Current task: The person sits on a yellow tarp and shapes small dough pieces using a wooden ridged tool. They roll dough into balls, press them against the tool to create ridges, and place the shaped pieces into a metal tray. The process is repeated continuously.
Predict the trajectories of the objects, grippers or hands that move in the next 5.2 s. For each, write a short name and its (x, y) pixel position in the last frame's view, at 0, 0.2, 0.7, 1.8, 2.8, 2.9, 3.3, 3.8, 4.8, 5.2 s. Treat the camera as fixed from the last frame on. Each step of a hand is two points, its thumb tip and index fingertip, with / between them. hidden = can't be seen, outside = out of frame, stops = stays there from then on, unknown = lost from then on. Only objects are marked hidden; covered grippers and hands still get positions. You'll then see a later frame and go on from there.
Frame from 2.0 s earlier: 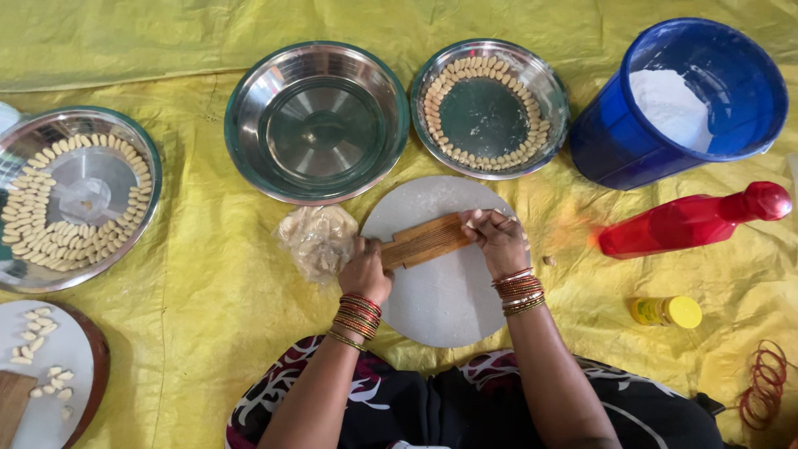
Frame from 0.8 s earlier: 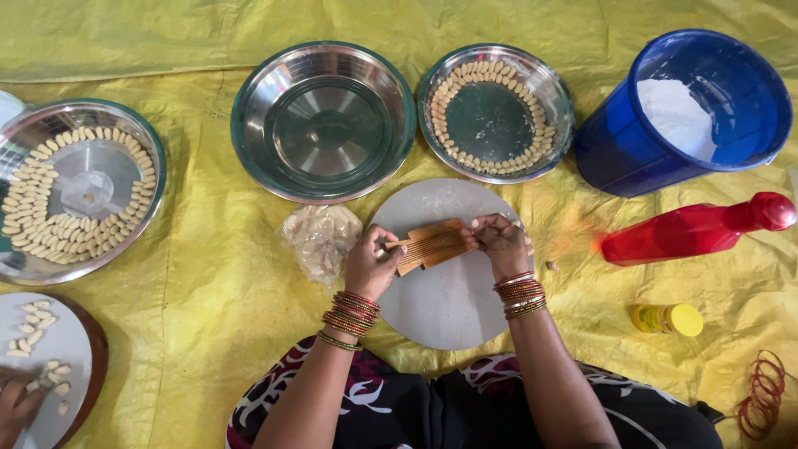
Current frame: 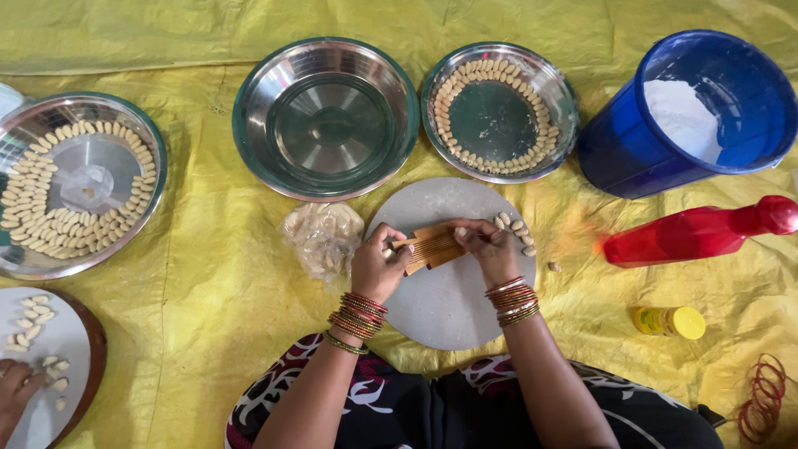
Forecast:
small dough piece: (461, 232) (443, 239) (437, 243) (448, 240) (455, 238) (455, 239) (456, 238) (456, 238) (472, 228) (478, 230)
right hand: (459, 234)/(457, 226) (442, 238)/(439, 231) (438, 245)/(439, 238) (452, 241)/(453, 236) (461, 238)/(464, 235) (461, 238)/(464, 236) (467, 227)/(463, 227) (467, 233)/(463, 226) (486, 223)/(478, 221) (485, 220)/(480, 222)

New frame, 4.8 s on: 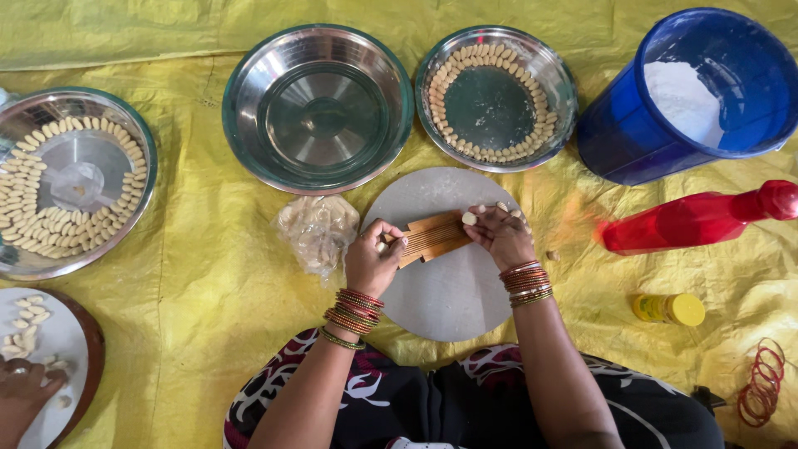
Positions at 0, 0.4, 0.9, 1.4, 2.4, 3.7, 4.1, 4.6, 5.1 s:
small dough piece: (469, 218) (475, 220) (495, 209) (498, 211) (485, 202) stops
pale dough lump: (382, 246) (383, 246) (382, 246) (375, 249) (400, 264) (388, 252) (399, 260) hidden hidden
left hand: (403, 238)/(397, 236) (404, 238)/(397, 238) (404, 238)/(397, 238) (393, 241)/(381, 234) (401, 224)/(414, 224) (394, 220)/(385, 197) (411, 233)/(409, 217) (395, 264)/(379, 230) (389, 270)/(378, 240)
right hand: (483, 213)/(475, 212) (482, 210)/(477, 213) (496, 212)/(499, 204) (508, 205)/(507, 195) (407, 266)/(402, 243) (494, 215)/(491, 199) (493, 209)/(480, 202) (486, 213)/(479, 205) (490, 207)/(488, 204)

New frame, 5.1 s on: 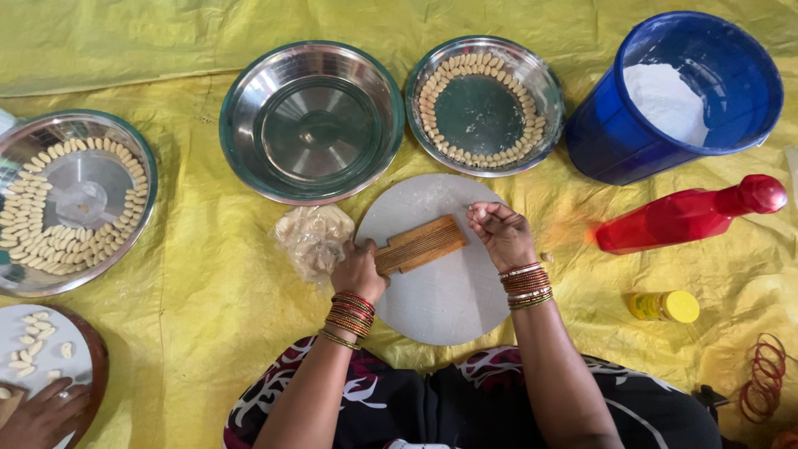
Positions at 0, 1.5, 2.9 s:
small dough piece: (479, 215) (440, 237) (446, 235)
left hand: (384, 279)/(372, 249) (400, 253)/(387, 247) (399, 252)/(382, 242)
right hand: (480, 213)/(478, 209) (438, 238)/(437, 231) (453, 235)/(453, 231)

